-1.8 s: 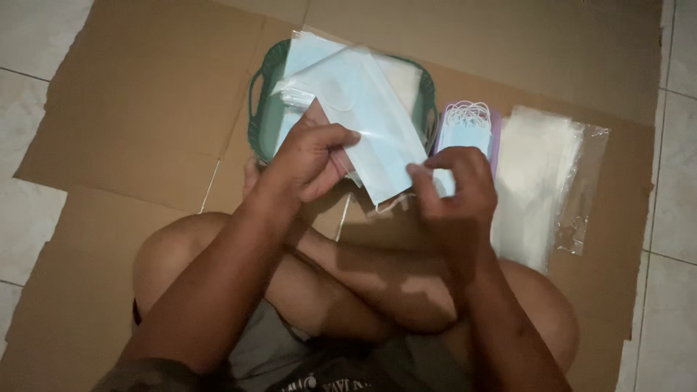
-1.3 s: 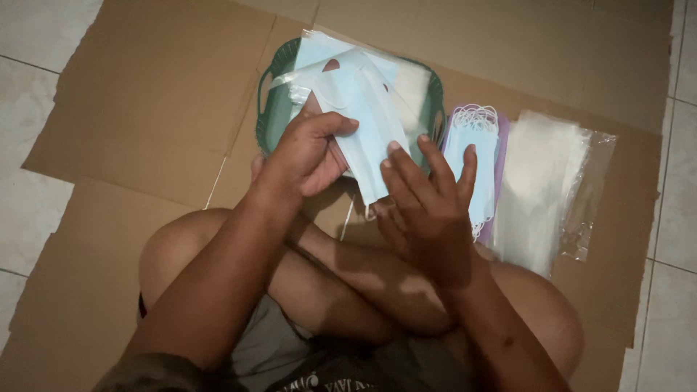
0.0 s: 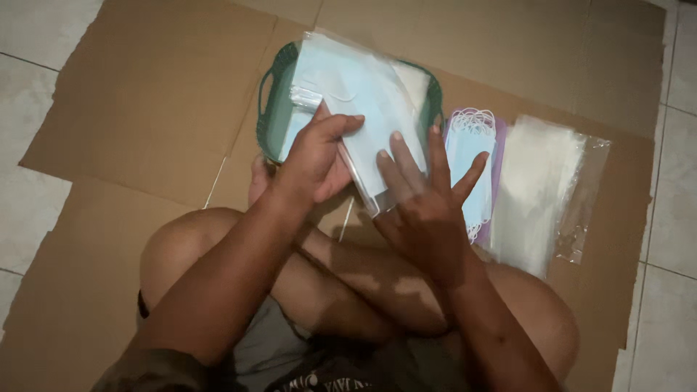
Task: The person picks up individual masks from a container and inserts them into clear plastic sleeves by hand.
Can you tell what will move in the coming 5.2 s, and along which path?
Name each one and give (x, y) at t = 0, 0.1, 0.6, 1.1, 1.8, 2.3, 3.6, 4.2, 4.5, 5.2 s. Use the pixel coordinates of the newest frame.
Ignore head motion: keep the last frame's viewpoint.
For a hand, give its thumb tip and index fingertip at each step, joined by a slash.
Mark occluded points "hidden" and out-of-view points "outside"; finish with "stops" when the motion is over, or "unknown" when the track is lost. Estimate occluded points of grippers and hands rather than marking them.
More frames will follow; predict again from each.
light blue face mask: (370, 133) (364, 125) (346, 98) (353, 109) (364, 120) (366, 107) (375, 112) (378, 108) (374, 115) (376, 116)
clear plastic sleeve: (364, 122) (358, 115) (339, 87) (326, 80) (339, 91) (346, 92) (350, 96) (356, 97) (355, 102) (363, 105)
left hand: (362, 120)/(357, 90) (349, 112)/(346, 90) (335, 99)/(334, 70) (313, 74)/(316, 43) (330, 86)/(339, 66) (367, 123)/(366, 87) (373, 135)/(374, 93) (383, 138)/(381, 101) (375, 134)/(372, 96) (387, 136)/(387, 107)
right hand: (390, 202)/(382, 160) (377, 202)/(385, 173) (416, 171)/(412, 174) (440, 176)/(443, 169) (420, 169)/(427, 159) (420, 153)/(432, 116) (416, 180)/(410, 181) (384, 191)/(387, 156) (415, 183)/(407, 152) (402, 191)/(393, 150)

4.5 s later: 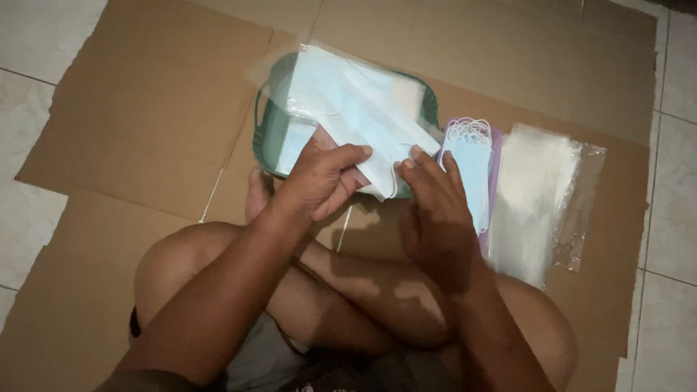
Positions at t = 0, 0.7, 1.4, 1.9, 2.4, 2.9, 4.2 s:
clear plastic sleeve: (351, 115) (359, 119) (342, 110) (346, 108) (348, 112) (353, 113) (374, 131)
left hand: (371, 148)/(367, 110) (384, 150)/(383, 120) (372, 139)/(368, 109) (369, 143)/(366, 114) (370, 148)/(368, 117) (373, 147)/(374, 118) (377, 145)/(379, 131)
right hand: (412, 197)/(403, 166) (399, 204)/(389, 165) (408, 204)/(408, 190) (402, 193)/(393, 188) (403, 199)/(394, 193) (398, 204)/(384, 179) (377, 211)/(364, 169)

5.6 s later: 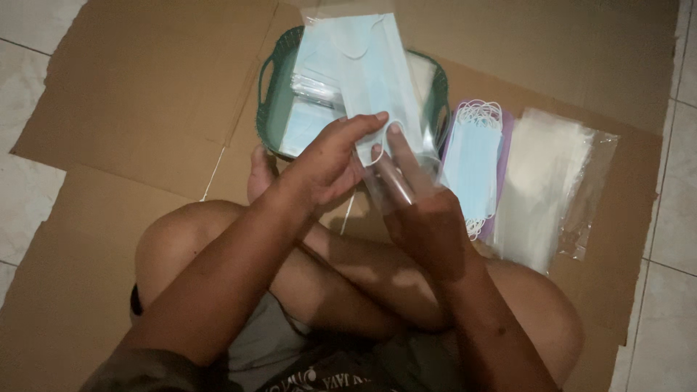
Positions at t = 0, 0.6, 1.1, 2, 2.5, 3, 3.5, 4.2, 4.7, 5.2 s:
light blue face mask: (377, 87) (387, 92) (386, 84) (370, 76) (372, 79) (379, 86) (366, 93) (375, 87) (364, 95) (371, 101)
left hand: (386, 119)/(391, 119) (381, 115)/(389, 115) (388, 141)/(392, 115) (366, 124)/(373, 93) (371, 130)/(379, 100) (384, 133)/(394, 114) (371, 94)/(391, 85) (372, 106)/(388, 99) (381, 94)/(400, 90) (382, 100)/(394, 91)
right hand: (387, 188)/(375, 148) (393, 180)/(374, 147) (376, 188)/(361, 156) (405, 188)/(381, 167) (399, 192)/(380, 160) (396, 190)/(383, 166) (393, 190)/(384, 151) (372, 188)/(377, 147) (381, 190)/(376, 152) (380, 194)/(382, 147)

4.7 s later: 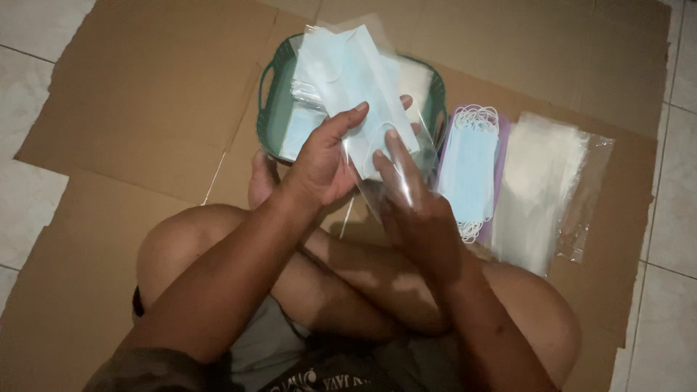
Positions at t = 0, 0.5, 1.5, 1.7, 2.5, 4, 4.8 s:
light blue face mask: (363, 100) (369, 106) (384, 100) (385, 105) (386, 94) (403, 156) (401, 190)
clear plastic sleeve: (370, 113) (373, 119) (385, 121) (387, 126) (387, 116) (399, 182) (399, 198)
left hand: (379, 99)/(398, 96) (380, 105)/(392, 97) (385, 108)/(397, 101) (383, 115)/(393, 104) (365, 121)/(375, 111) (379, 125)/(376, 128) (394, 142)/(389, 145)
right hand: (380, 192)/(374, 155) (379, 197)/(380, 151) (380, 196)/(380, 152) (377, 200)/(373, 157) (480, 163)/(481, 144) (426, 164)/(421, 179) (418, 155)/(426, 174)

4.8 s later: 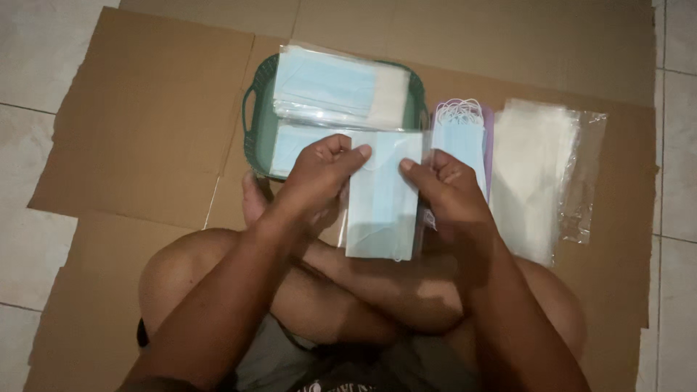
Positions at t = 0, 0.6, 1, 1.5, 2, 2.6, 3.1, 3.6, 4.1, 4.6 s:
light blue face mask: (383, 195) (385, 207) (367, 184) (350, 169) (355, 184) (392, 193) (386, 183) (392, 214) (371, 197) (386, 155)
clear plastic sleeve: (382, 203) (382, 212) (369, 190) (364, 181) (351, 188) (392, 190) (385, 170) (390, 210) (371, 193) (392, 154)
left hand: (372, 148)/(368, 151) (376, 152)/(377, 154) (368, 148)/(344, 99) (331, 117)/(322, 122) (364, 151)/(362, 151) (376, 153)/(378, 152) (360, 142)/(360, 141) (376, 180)/(379, 167) (368, 178)/(366, 183) (333, 144)/(336, 140)
right hand: (394, 159)/(405, 177) (411, 147)/(400, 155) (390, 157)/(388, 167) (410, 180)/(407, 178) (434, 150)/(450, 113) (396, 158)/(407, 152) (411, 150)/(411, 155) (395, 188)/(391, 195) (383, 187)/(388, 189) (445, 140)/(449, 135)

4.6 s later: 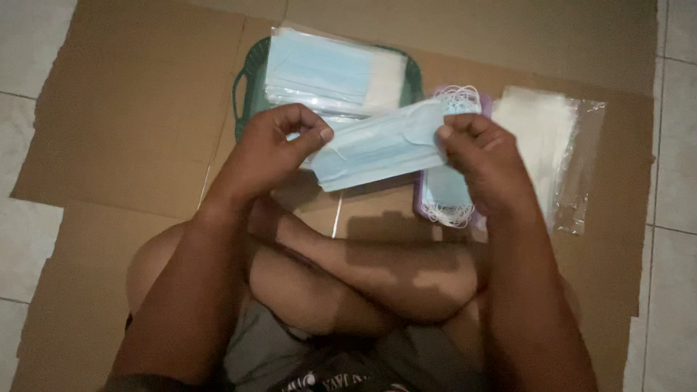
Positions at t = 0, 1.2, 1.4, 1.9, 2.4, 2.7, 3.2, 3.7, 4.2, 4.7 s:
light blue face mask: (381, 145) (370, 164) (371, 166) (375, 154) (382, 125) (389, 123) (394, 107) (318, 141) (313, 138) (313, 138)
clear plastic sleeve: (387, 144) (381, 171) (384, 174) (398, 159) (410, 117) (417, 115) (416, 107) (334, 142) (329, 139) (329, 139)
left hand: (326, 134)/(329, 129) (360, 117)/(342, 62) (361, 128)/(364, 121) (326, 114)/(321, 118) (336, 117)/(330, 108) (326, 105)/(317, 113) (301, 79)/(337, 97) (282, 126)/(274, 116) (340, 184)/(342, 162) (335, 186)/(344, 163)
right hand: (441, 129)/(446, 125) (394, 150)/(397, 163) (390, 157)/(388, 163) (453, 147)/(440, 138) (468, 125)/(472, 122) (481, 127)/(482, 115) (481, 124)/(483, 113) (376, 166)/(385, 136) (348, 194)/(352, 167) (437, 149)/(443, 139)

